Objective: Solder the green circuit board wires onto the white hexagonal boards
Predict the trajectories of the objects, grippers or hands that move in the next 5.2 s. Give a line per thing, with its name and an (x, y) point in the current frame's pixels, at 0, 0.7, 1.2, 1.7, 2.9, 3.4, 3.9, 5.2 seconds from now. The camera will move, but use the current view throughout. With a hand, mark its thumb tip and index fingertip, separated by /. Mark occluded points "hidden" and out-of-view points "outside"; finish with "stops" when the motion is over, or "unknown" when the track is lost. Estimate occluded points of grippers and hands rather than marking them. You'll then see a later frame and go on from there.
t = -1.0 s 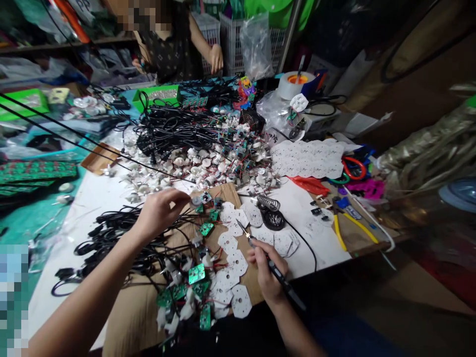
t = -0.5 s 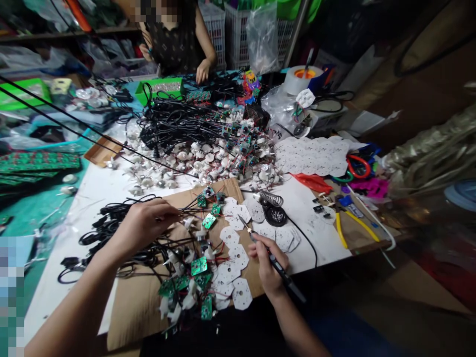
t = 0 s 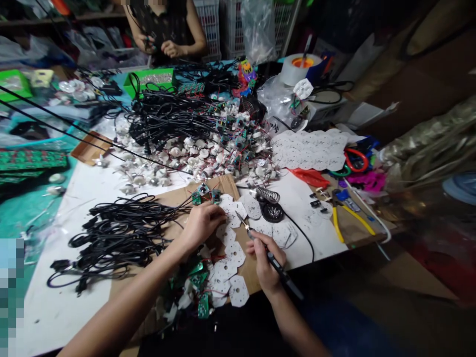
soldering iron: (272, 259) (267, 261) (267, 262) (267, 262) (240, 247) (257, 268) (260, 265) (263, 265)
right hand: (257, 239)/(250, 232) (252, 240)/(244, 234) (251, 240)/(244, 234) (252, 241)/(245, 235) (228, 227)/(225, 217) (244, 251)/(241, 242) (248, 251)/(242, 244) (249, 249)/(244, 243)

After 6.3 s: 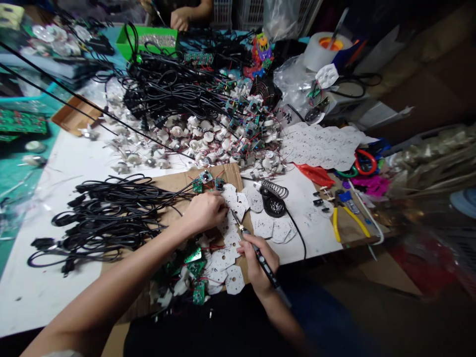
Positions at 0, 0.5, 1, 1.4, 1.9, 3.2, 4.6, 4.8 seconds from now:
soldering iron: (262, 260) (271, 267) (291, 261) (284, 257) (283, 256) (274, 260) (257, 248) (257, 247)
white hexagonal board: (229, 194) (232, 215) (224, 234) stops
green circuit board with wires: (213, 196) (213, 196) (213, 196) (213, 196) (213, 196) (211, 186) (214, 195) (214, 196)
green circuit board with wires: (198, 185) (198, 185) (198, 185) (198, 185) (197, 186) (203, 170) stops
green circuit board with wires: (219, 183) (219, 183) (219, 183) (219, 183) (219, 183) (213, 169) (217, 176) (217, 176)
left hand: (223, 209)/(219, 213) (224, 212)/(220, 216) (217, 224)/(213, 227) (206, 217)/(198, 224) (190, 201)/(201, 202) (212, 199)/(211, 203) (219, 196)/(217, 198) (220, 196)/(217, 199)
right hand: (247, 242)/(242, 237) (260, 247)/(254, 240) (279, 233)/(276, 227) (275, 232)/(272, 225) (272, 234)/(270, 229) (261, 240)/(257, 232) (243, 230)/(239, 223) (242, 229)/(237, 223)

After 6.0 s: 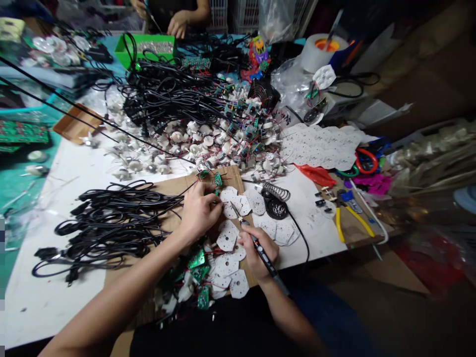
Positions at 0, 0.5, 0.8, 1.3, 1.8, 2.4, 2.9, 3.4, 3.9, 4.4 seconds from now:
soldering iron: (261, 252) (259, 251) (258, 251) (254, 254) (262, 251) (260, 250) (262, 253) (267, 260) (263, 256) (257, 256)
left hand: (220, 200)/(220, 203) (218, 203)/(219, 207) (218, 204)/(219, 206) (218, 203)/(219, 207) (219, 204)/(220, 207) (166, 167)/(166, 165) (158, 162)/(154, 163) (216, 206)/(217, 209) (217, 207)/(215, 210) (216, 206)/(213, 209)
right hand: (246, 234)/(242, 227) (245, 235)/(240, 228) (243, 234)/(238, 227) (240, 235)/(234, 229) (246, 235)/(242, 229) (247, 234)/(242, 229) (247, 234)/(243, 227) (253, 241)/(249, 234) (248, 238)/(244, 231) (242, 238)/(238, 232)

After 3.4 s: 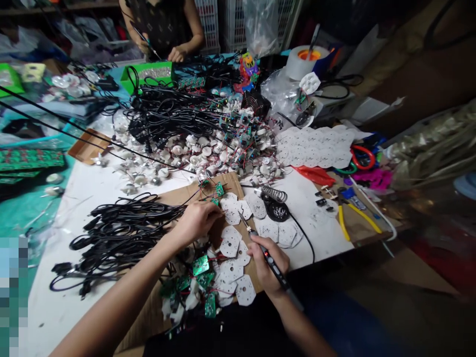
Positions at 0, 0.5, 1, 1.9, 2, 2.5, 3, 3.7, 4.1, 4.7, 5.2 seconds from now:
soldering iron: (271, 263) (266, 259) (261, 260) (260, 258) (260, 258) (257, 259) (265, 260) stops
white hexagonal board: (232, 211) (232, 211) (232, 211) (232, 211) (232, 211) (232, 211) (232, 211) (225, 234) stops
green circuit board with wires: (216, 201) (216, 203) (216, 202) (216, 201) (216, 201) (215, 202) (215, 202) (206, 222) stops
green circuit board with wires: (206, 184) (206, 184) (206, 184) (206, 184) (206, 184) (206, 184) (206, 184) (206, 184) (203, 215) (201, 208) (201, 208)
left hand: (218, 213)/(220, 216) (220, 214)/(217, 217) (218, 213)/(216, 216) (218, 213)/(217, 217) (218, 213)/(217, 217) (219, 213)/(217, 217) (219, 214)/(217, 217) (220, 245)/(222, 243) (194, 214)/(198, 211) (192, 206)/(193, 208) (189, 202)/(195, 202)
right hand: (256, 245)/(251, 238) (250, 242)/(246, 236) (245, 243)/(240, 236) (245, 242)/(240, 235) (245, 242)/(240, 236) (243, 243)/(237, 237) (250, 243)/(245, 236) stops

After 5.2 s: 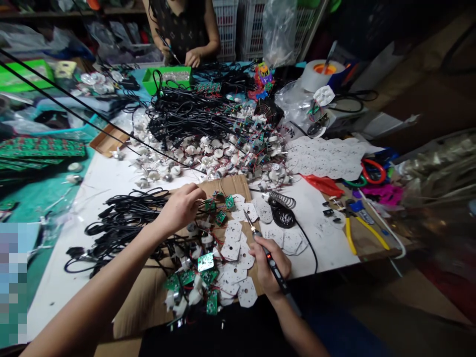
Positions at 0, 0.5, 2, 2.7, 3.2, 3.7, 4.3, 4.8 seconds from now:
soldering iron: (271, 263) (246, 224) (245, 220) (275, 262) (276, 263) (262, 258) (259, 261) (273, 256)
white hexagonal board: (234, 231) (234, 231) (234, 231) (234, 231) (237, 242) stops
green circuit board with wires: (210, 206) (216, 206) (195, 214) (212, 227) (210, 228) (206, 212) (215, 210) (221, 222)
green circuit board with wires: (230, 202) (230, 202) (214, 220) (222, 215) (222, 217) (221, 214) (222, 215) (221, 211)
left hand: (199, 199)/(204, 200) (213, 205)/(207, 208) (192, 201)/(196, 208) (210, 233)/(209, 230) (206, 218)/(198, 222) (198, 207)/(199, 213) (208, 218)/(208, 217) (212, 218)/(214, 212)
right hand: (259, 245)/(255, 239) (236, 212)/(234, 200) (234, 210)/(225, 204) (252, 242)/(253, 234) (251, 246)/(253, 238) (249, 238)/(244, 231) (247, 242)/(240, 235) (250, 237)/(250, 230)

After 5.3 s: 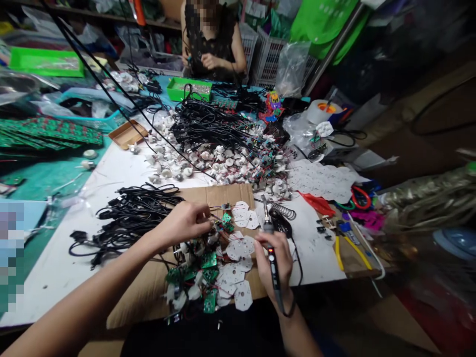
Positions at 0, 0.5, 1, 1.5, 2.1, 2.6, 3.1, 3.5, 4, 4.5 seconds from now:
soldering iron: (271, 258) (252, 256) (301, 281) (294, 275) (288, 267) (282, 270) (265, 261) stops
green circuit board with wires: (217, 225) (228, 227) hidden hidden hidden hidden hidden hidden hidden hidden
green circuit board with wires: (227, 218) (228, 207) (230, 203) (231, 199) (231, 199) hidden hidden hidden hidden hidden
left hand: (209, 221)/(207, 220) (225, 221)/(231, 221) (240, 216)/(236, 215) (232, 212)/(230, 216) (237, 217)/(231, 222) (233, 211)/(229, 215) stops
right hand: (259, 242)/(257, 236) (247, 243)/(242, 233) (290, 260)/(290, 245) (287, 250)/(284, 237) (283, 242)/(280, 231) (273, 248)/(271, 234) (254, 241)/(251, 229) (252, 242)/(249, 230) (250, 241)/(246, 229) (253, 242)/(251, 230)

